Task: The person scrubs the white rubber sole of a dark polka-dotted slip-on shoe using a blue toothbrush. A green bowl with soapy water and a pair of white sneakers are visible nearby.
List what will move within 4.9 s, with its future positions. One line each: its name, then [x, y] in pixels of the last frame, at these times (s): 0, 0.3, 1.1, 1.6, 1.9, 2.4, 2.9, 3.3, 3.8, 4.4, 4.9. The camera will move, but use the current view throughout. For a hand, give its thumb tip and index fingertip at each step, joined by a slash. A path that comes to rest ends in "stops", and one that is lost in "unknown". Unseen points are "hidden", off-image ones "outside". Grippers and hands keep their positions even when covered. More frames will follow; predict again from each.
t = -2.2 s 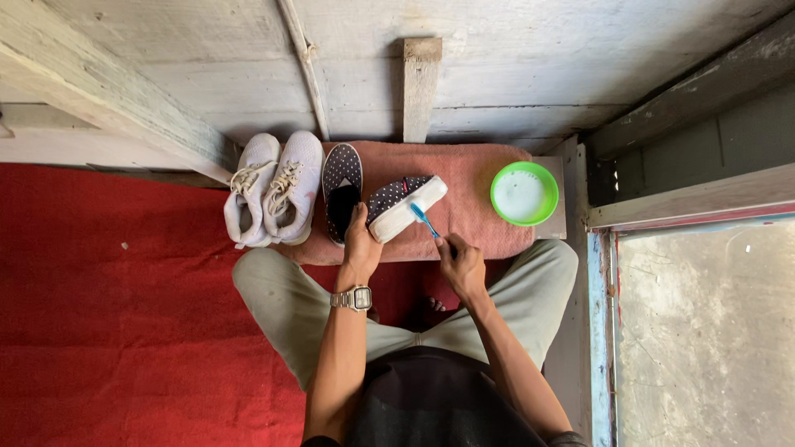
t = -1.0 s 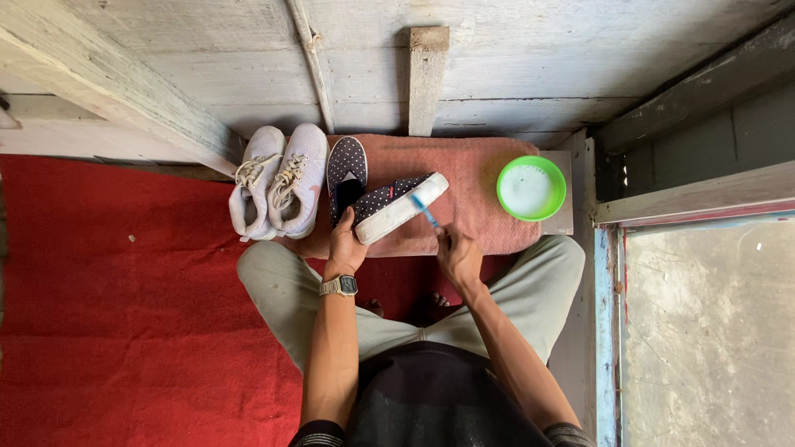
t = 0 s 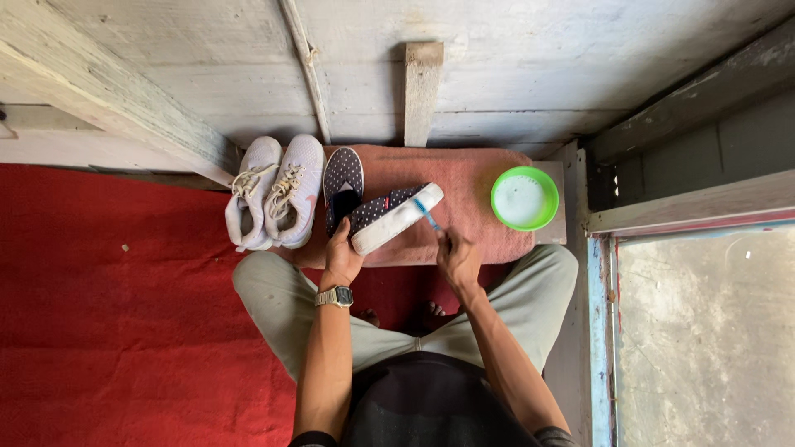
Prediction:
blue toothbrush: [431, 220] [430, 219] [427, 222] [420, 231] [420, 231] [434, 216] [432, 221] [438, 212] [449, 212] [454, 206] [457, 205]
right hand: [441, 233]/[443, 240] [439, 234]/[443, 241] [435, 238]/[438, 243] [433, 240]/[436, 248] [433, 239]/[436, 245] [442, 229]/[447, 237] [435, 233]/[441, 240] [446, 226]/[449, 236] [452, 223]/[453, 234] [459, 216]/[460, 232] [466, 212]/[465, 225]

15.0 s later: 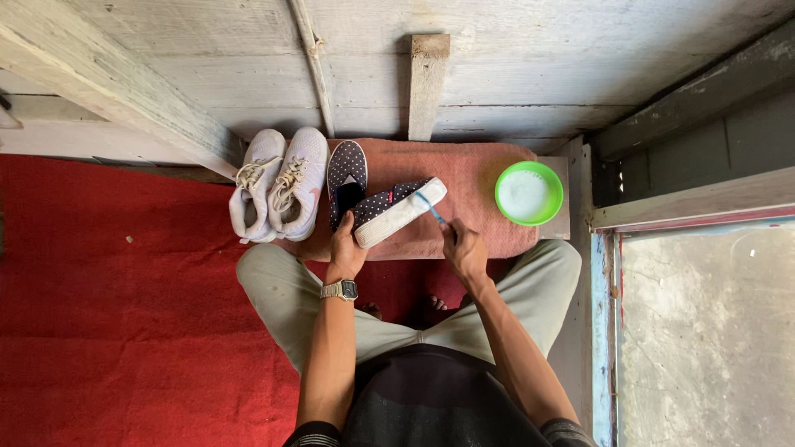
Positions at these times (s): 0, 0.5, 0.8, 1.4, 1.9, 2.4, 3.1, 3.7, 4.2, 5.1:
dark polka-dotted slip-on shoe: [397, 211] [400, 209] [404, 206] [414, 203] [419, 201] [421, 201] [425, 200] [421, 200] stops
blue toothbrush: [436, 215] [437, 215] [439, 217] [438, 220] [426, 231] [427, 229] [435, 226] [434, 228] [466, 207] [443, 219]
left hand: [351, 209]/[355, 206] [354, 203]/[359, 203] [360, 199]/[367, 201] [376, 193]/[379, 197] [386, 193]/[391, 193] [387, 191]/[392, 196] [396, 177]/[392, 208] [384, 180]/[386, 211] [372, 192]/[386, 213] [379, 189]/[401, 210]
right hand: [442, 225]/[448, 234] [445, 227]/[447, 236] [442, 231]/[444, 242] [440, 236]/[443, 249] [436, 245]/[442, 252] [437, 240]/[444, 248] [442, 241]/[448, 247] [443, 241]/[447, 248] [468, 216]/[453, 229] [439, 228]/[427, 237]

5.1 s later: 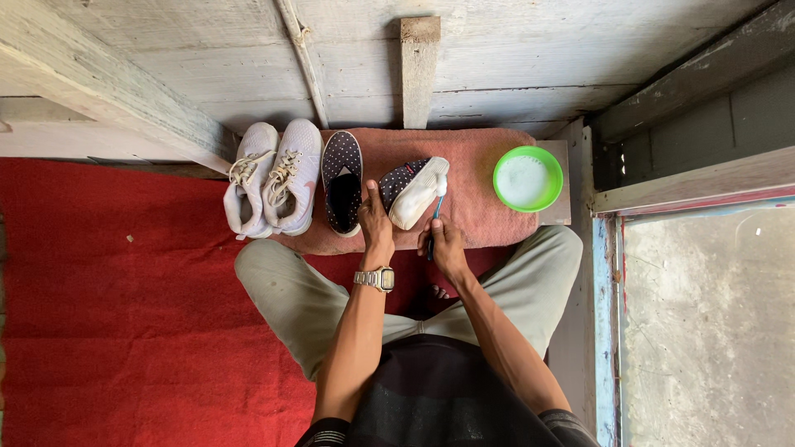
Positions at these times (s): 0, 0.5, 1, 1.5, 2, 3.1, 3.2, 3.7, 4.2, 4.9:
dark polka-dotted slip-on shoe: [412, 191] [415, 192] [406, 197] [401, 197] [401, 199] [386, 202] [386, 205] [394, 202] [396, 192] [400, 188]
blue toothbrush: [439, 207] [435, 213] [442, 204] [438, 209] [447, 212] [423, 213] [426, 212] [440, 212] [451, 207] [448, 205]
left hand: [372, 179]/[395, 200] [371, 180]/[393, 197] [349, 190]/[375, 202] [339, 178]/[367, 198] [376, 176]/[350, 174] [363, 215]/[325, 183] [363, 216]/[325, 184] [376, 196]/[343, 172] [351, 158]/[368, 170] [368, 155]/[375, 159]
right hand: [435, 217]/[423, 227] [438, 231]/[430, 242] [446, 220]/[452, 228] [441, 222]/[449, 230] [451, 229]/[452, 238] [433, 226]/[437, 231] [430, 226]/[435, 231] [445, 226]/[447, 233] [454, 221]/[452, 232] [449, 220]/[447, 230]

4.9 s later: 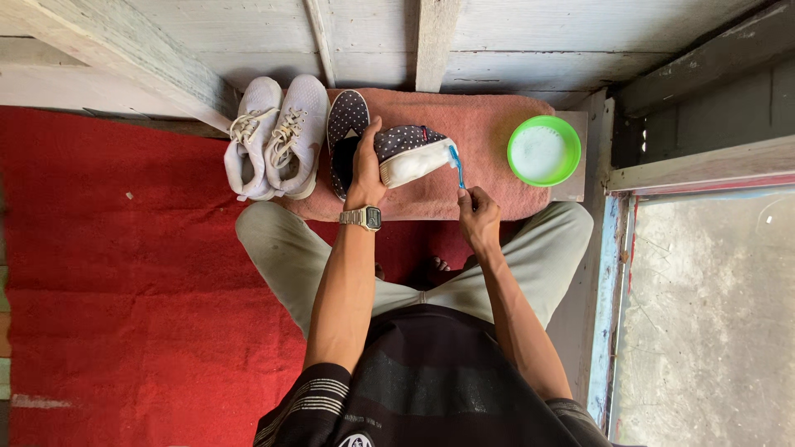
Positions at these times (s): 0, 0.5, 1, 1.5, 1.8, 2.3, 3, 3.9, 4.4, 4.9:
dark polka-dotted slip-on shoe: [412, 154] [414, 158] [419, 157] [423, 158] [424, 161] [416, 172] [411, 173] [415, 174] stops
blue toothbrush: [461, 175] [450, 178] [445, 191] [426, 208] [442, 192] [448, 187] [442, 188] [452, 182] [460, 191] [461, 189]
left hand: [380, 116]/[387, 122] [376, 121]/[389, 135] [379, 128]/[394, 136] [376, 131]/[391, 134] [379, 135]/[391, 144] [372, 145]/[388, 158] [359, 151]/[373, 169] [365, 149]/[383, 161] [373, 160]/[385, 182] [377, 153]/[386, 180]
right hand: [461, 191]/[458, 202] [459, 195]/[457, 209] [444, 204]/[428, 214] [420, 221]/[405, 231] [441, 217]/[437, 225] [454, 206]/[455, 211] [451, 202]/[454, 207] [460, 198]/[461, 202] [465, 205]/[466, 209] [465, 206]/[466, 209]

